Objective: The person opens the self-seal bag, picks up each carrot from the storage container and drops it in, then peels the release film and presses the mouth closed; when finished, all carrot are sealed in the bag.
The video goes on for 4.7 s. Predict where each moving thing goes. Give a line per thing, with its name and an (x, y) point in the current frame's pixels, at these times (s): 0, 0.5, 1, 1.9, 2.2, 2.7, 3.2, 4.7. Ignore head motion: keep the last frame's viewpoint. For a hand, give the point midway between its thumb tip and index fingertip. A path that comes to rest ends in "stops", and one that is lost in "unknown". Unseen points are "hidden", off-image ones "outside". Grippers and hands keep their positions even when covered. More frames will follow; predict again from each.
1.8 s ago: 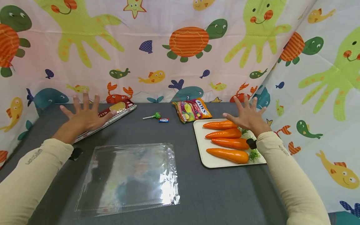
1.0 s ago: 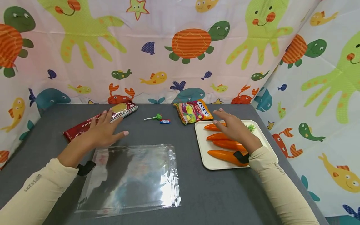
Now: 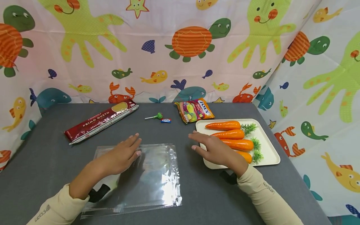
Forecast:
left hand: (143, 146) (151, 159) (158, 167) (160, 167) (160, 167) (158, 164) (156, 160) (156, 160)
right hand: (192, 142) (181, 160) (172, 173) unknown

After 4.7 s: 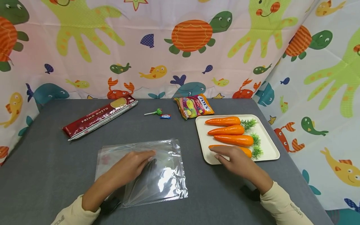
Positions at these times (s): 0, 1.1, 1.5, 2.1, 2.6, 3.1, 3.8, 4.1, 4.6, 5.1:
large orange toy carrot: (233, 151) (233, 151) (233, 151) (231, 152) (229, 153) (227, 149) (218, 148) (210, 150) (199, 153) (189, 158)
right hand: (213, 153) (252, 143) (249, 147) (242, 150) (238, 151) (237, 149) (227, 147) (221, 149) (212, 151) (201, 154)

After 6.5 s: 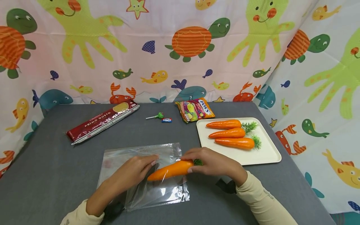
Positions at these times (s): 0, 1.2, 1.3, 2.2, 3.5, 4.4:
large orange toy carrot: (173, 171) (161, 185) (159, 186) stops
right hand: (185, 164) (174, 177) (172, 178) (172, 176) (211, 152) (239, 139)

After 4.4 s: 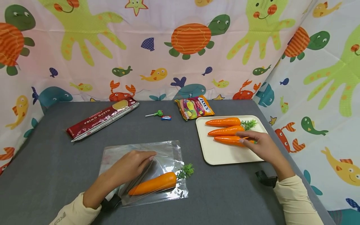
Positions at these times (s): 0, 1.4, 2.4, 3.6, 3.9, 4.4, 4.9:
orange toy carrot: (233, 140) (234, 140) (235, 143) (223, 145) (216, 149) (207, 158) (196, 163)
right hand: (238, 137) (247, 137) (246, 141) (234, 143) (228, 146) (219, 152) (208, 157)

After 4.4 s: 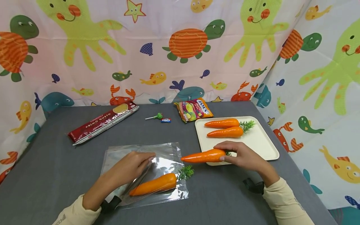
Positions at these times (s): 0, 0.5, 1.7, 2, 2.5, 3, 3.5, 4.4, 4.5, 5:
orange toy carrot: (205, 157) (195, 162) (175, 166) (174, 166) (174, 162) (169, 169) (168, 167) (162, 172) stops
right hand: (218, 152) (207, 157) (187, 162) (184, 164) (185, 160) (183, 165) (182, 163) (175, 164) stops

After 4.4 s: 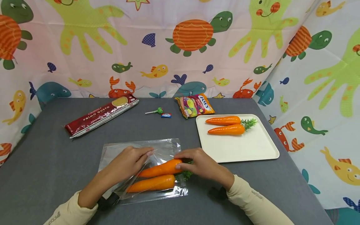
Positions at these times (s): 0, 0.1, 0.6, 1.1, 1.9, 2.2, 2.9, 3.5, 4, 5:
clear self-seal plastic bag: (139, 172) (139, 172) (139, 172) (139, 172) (139, 172) (139, 172) (139, 175) (140, 175) (140, 175) (146, 172)
large orange toy carrot: (153, 184) (153, 184) (153, 184) (153, 184) (153, 184) (153, 184) (153, 184) (155, 184) (155, 184) (170, 171)
orange toy carrot: (163, 169) (162, 169) (161, 168) (160, 165) (162, 161) (162, 161) (162, 161) (161, 160) (161, 161) (161, 158)
left hand: (156, 152) (157, 152) (158, 152) (157, 152) (159, 154) (161, 155) (163, 157) (176, 141) (175, 146) (161, 128)
right hand: (176, 162) (175, 162) (174, 163) (176, 158) (191, 181) (188, 182) (186, 188) (186, 188) (187, 187) (198, 156)

